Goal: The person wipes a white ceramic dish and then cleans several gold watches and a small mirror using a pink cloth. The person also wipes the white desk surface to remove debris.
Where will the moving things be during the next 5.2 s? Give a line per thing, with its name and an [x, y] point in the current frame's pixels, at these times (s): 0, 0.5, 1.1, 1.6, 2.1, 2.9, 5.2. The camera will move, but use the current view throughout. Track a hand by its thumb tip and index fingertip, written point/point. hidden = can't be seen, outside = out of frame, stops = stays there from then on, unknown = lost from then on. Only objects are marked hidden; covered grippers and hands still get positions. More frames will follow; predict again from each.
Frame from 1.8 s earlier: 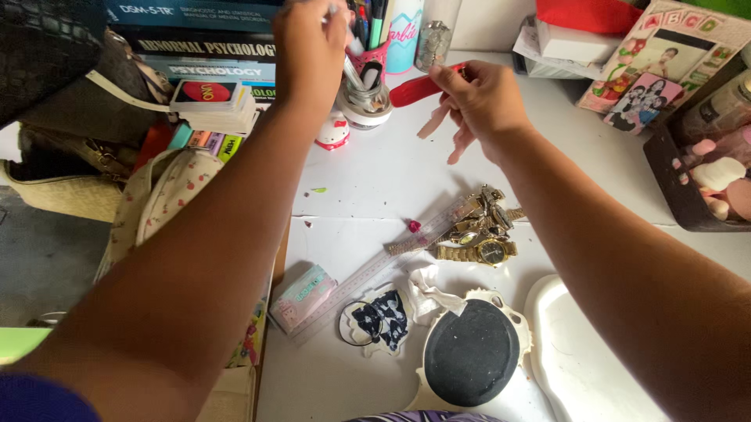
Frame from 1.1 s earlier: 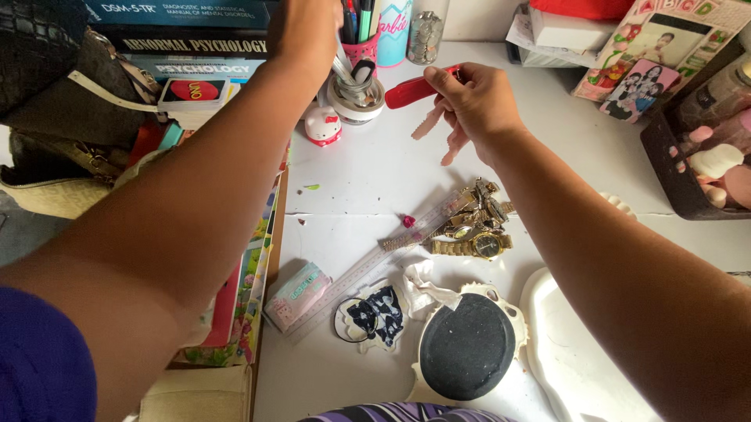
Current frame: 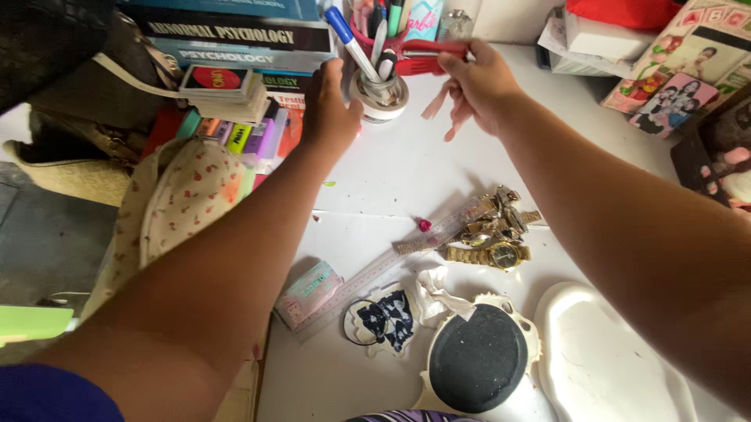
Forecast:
red stapler: [427, 57] [401, 37] [369, 24] [361, 26] stops
pink cloth: [448, 107] [442, 75] [420, 62] [419, 78] [442, 200] [503, 340] outside
clear plastic ruler: [380, 266] [380, 266] [380, 266] [380, 266] [380, 266] [404, 248] [398, 4]
left hand: [358, 98]/[340, 59] [388, 106]/[359, 73] [391, 109]/[343, 75] [385, 104]/[334, 72] [350, 141]/[324, 120] [381, 281]/[372, 271] [399, 165]/[393, 155]
right hand: [444, 56]/[443, 53] [411, 35]/[406, 21] [384, 21]/[396, 24] [391, 33]/[389, 25] [435, 166]/[432, 160] [492, 291]/[480, 283] outside

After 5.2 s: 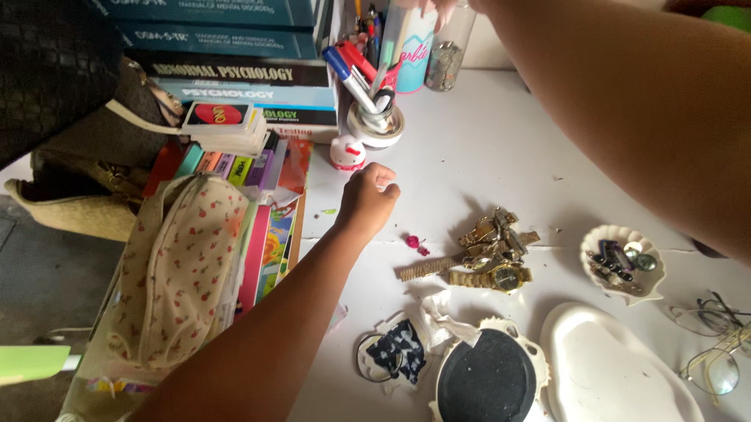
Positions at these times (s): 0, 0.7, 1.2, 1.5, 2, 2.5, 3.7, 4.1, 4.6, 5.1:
pink cloth: [434, 9] [400, 26] [403, 50] [414, 77] [465, 167] [529, 305] [589, 415] outside outside [466, 400]
clear plastic ruler: [388, 41] outside outside outside outside outside hidden hidden hidden hidden
crumpled white wipe: [444, 320] [444, 320] [444, 320] [444, 320] [444, 320] [444, 320] [345, 314] [379, 304] stops
navy patterned hair bow: [397, 351] [397, 351] [397, 351] [397, 351] [397, 351] [397, 351] [397, 351] [397, 351] [382, 352] [432, 316]
black hair tie: [377, 358] [377, 358] [377, 358] [377, 358] [377, 358] [377, 358] [377, 358] [377, 358] [347, 380] [347, 358]
left hand: [395, 188]/[389, 179] [400, 176]/[393, 167] [397, 179]/[389, 170] [398, 179]/[391, 170] [394, 181]/[390, 174] [385, 279]/[382, 263] [333, 290]/[323, 285] [351, 304]/[342, 286] [375, 384]/[354, 339] [361, 361]/[358, 356]
right hand: outside outside [398, 23]/outside [407, 49]/[402, 7] [464, 124]/[451, 111] [531, 268]/[522, 259] [595, 370]/[566, 362] [536, 388]/[517, 376] [453, 407]/[443, 395] [436, 340]/[440, 343]

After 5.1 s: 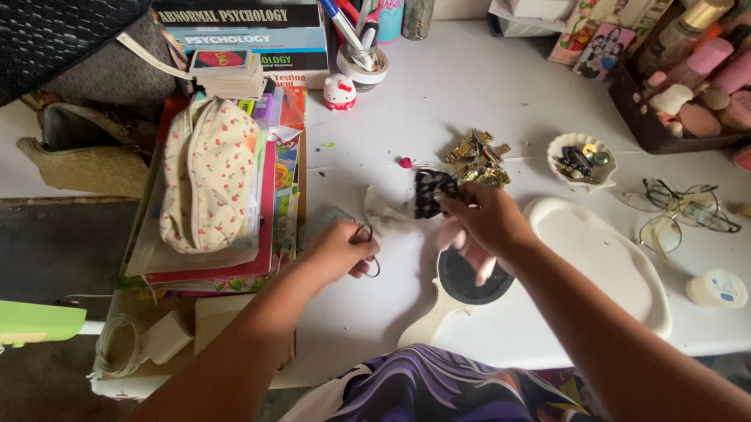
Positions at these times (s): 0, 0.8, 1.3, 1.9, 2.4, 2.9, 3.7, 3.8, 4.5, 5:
pink cloth: [469, 250] [438, 142] [433, 159] [445, 181] [477, 195] [567, 242] [591, 234] [592, 231] [664, 205] [583, 187]
navy patterned hair bow: [434, 193] [356, 102] [353, 83] stops
black hair tie: [366, 251] [396, 247] stops
white wavy ceramic dish: [596, 270] [596, 270] [596, 270] [596, 270] [596, 270] [596, 270] [532, 264] [534, 262] [506, 206] [447, 127]
left hand: [379, 247]/[375, 249] [345, 116]/[335, 116] [339, 97]/[320, 91] [369, 161]/[366, 157] [479, 159]/[471, 175] [553, 196]/[545, 194] [525, 215]/[499, 200] [523, 215]/[501, 205] [541, 168]/[505, 158] [418, 116]/[404, 96]
right hand: [441, 206]/[443, 215] [418, 115]/[415, 114] [415, 127]/[411, 128] [433, 145]/[426, 144] [489, 157]/[480, 150] [586, 222]/[582, 213] [622, 275]/[598, 248] [614, 281]/[589, 260] [691, 185]/[665, 166] [605, 150]/[595, 141]

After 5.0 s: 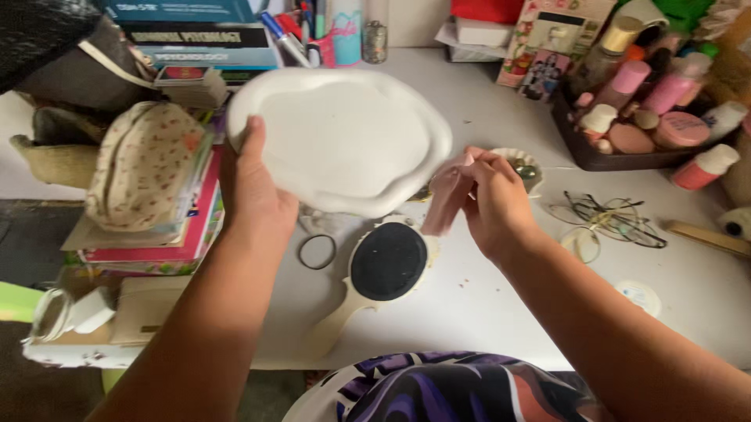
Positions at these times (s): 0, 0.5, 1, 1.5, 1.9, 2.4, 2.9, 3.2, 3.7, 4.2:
crumpled white wipe: [317, 222] [317, 222] [302, 238] [457, 138] [390, 169] [462, 145] [446, 117] [431, 108] [409, 92] [409, 96]
white wavy ceramic dish: [339, 138] [243, 119] [226, 105] [283, 67] [298, 71] [288, 77] [337, 131] [331, 145] [334, 145] [310, 122]
gold watch with long band: [355, 198] [355, 198] [355, 198] [355, 198] [363, 207] [355, 234] stops
small gold watch: [401, 159] [401, 159] [401, 159] [401, 159] [374, 183] [339, 212] stops
left hand: [260, 121]/[265, 106] [156, 115]/[192, 102] [143, 101]/[175, 92] [206, 84]/[231, 77] [220, 92]/[245, 85] [213, 95]/[233, 87] [263, 136]/[278, 130] [268, 152]/[280, 148] [269, 146]/[281, 145] [247, 129]/[259, 129]
right hand: [461, 160]/[456, 152] [267, 169]/[270, 161] [297, 238]/[296, 231] [457, 137]/[459, 135] [396, 165]/[391, 161] [454, 132]/[452, 134] [433, 118]/[436, 117] [389, 157]/[383, 148] [396, 122]/[392, 105] [407, 109]/[403, 100]

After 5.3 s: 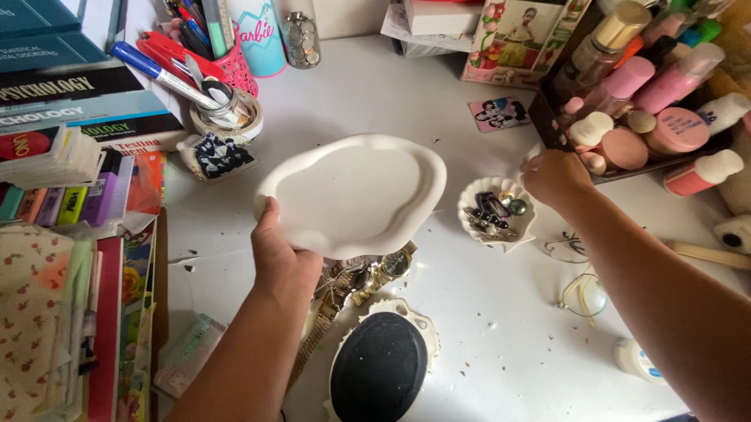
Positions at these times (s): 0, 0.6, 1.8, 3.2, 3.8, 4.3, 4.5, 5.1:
pink cloth: hidden hidden [361, 228] [370, 215] [372, 218] [374, 220] stops
crumpled white wipe: [530, 159] [532, 177] stops
white wavy ceramic dish: [351, 196] [368, 189] [382, 161] [393, 142] [387, 144] [386, 145] [388, 147] [394, 153]
pink group photo card: [500, 114] [492, 114] [487, 65] [500, 51] [500, 51] [500, 51] [497, 58] [490, 77]
ABCD picture frame: [522, 33] [522, 33] [522, 33] [522, 33] [522, 33] [541, 36] [533, 24] [528, 28]
left hand: [269, 198]/[285, 190] [286, 189]/[302, 181] [307, 156]/[318, 153] [317, 150]/[327, 149] stops
right hand: [527, 176]/[526, 174] [504, 134]/[491, 102] [491, 81]/[495, 83] [440, 19]/[446, 28] [450, 17]/[455, 24] [473, 32]/[477, 49] [491, 24]/[521, 35] [488, 74]/[509, 59]

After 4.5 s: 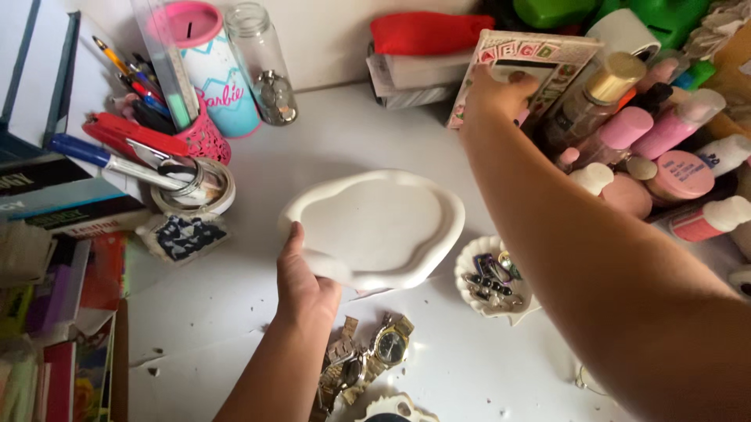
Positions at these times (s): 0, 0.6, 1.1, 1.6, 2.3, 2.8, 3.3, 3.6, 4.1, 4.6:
pink cloth: [366, 292] [366, 297] hidden hidden [370, 265] [365, 264] [363, 270] [359, 270] [345, 210] [399, 210]
white wavy ceramic dish: [373, 229] [380, 237] [375, 242] [373, 245] [385, 213] [440, 181] [446, 184] [439, 208] stops
pink group photo card: [489, 115] [483, 130] [494, 124] [515, 115] [518, 138] stops
left hand: [294, 222]/[307, 213] [298, 226]/[309, 217] [293, 230]/[305, 221] [292, 233]/[303, 222] [307, 200]/[324, 186] [340, 201]/[357, 214] [323, 224]/[338, 228] [314, 224]/[326, 224] [272, 240]/[287, 232] [347, 256]/[341, 231]
right hand: [479, 68]/[512, 75] [480, 116]/[500, 99] [471, 164]/[474, 155] [487, 152]/[503, 134] [464, 172]/[457, 175] [496, 178]/[494, 177] [496, 179]/[517, 159] [377, 271]/[367, 241] [355, 233]/[334, 220] [411, 203]/[397, 206]

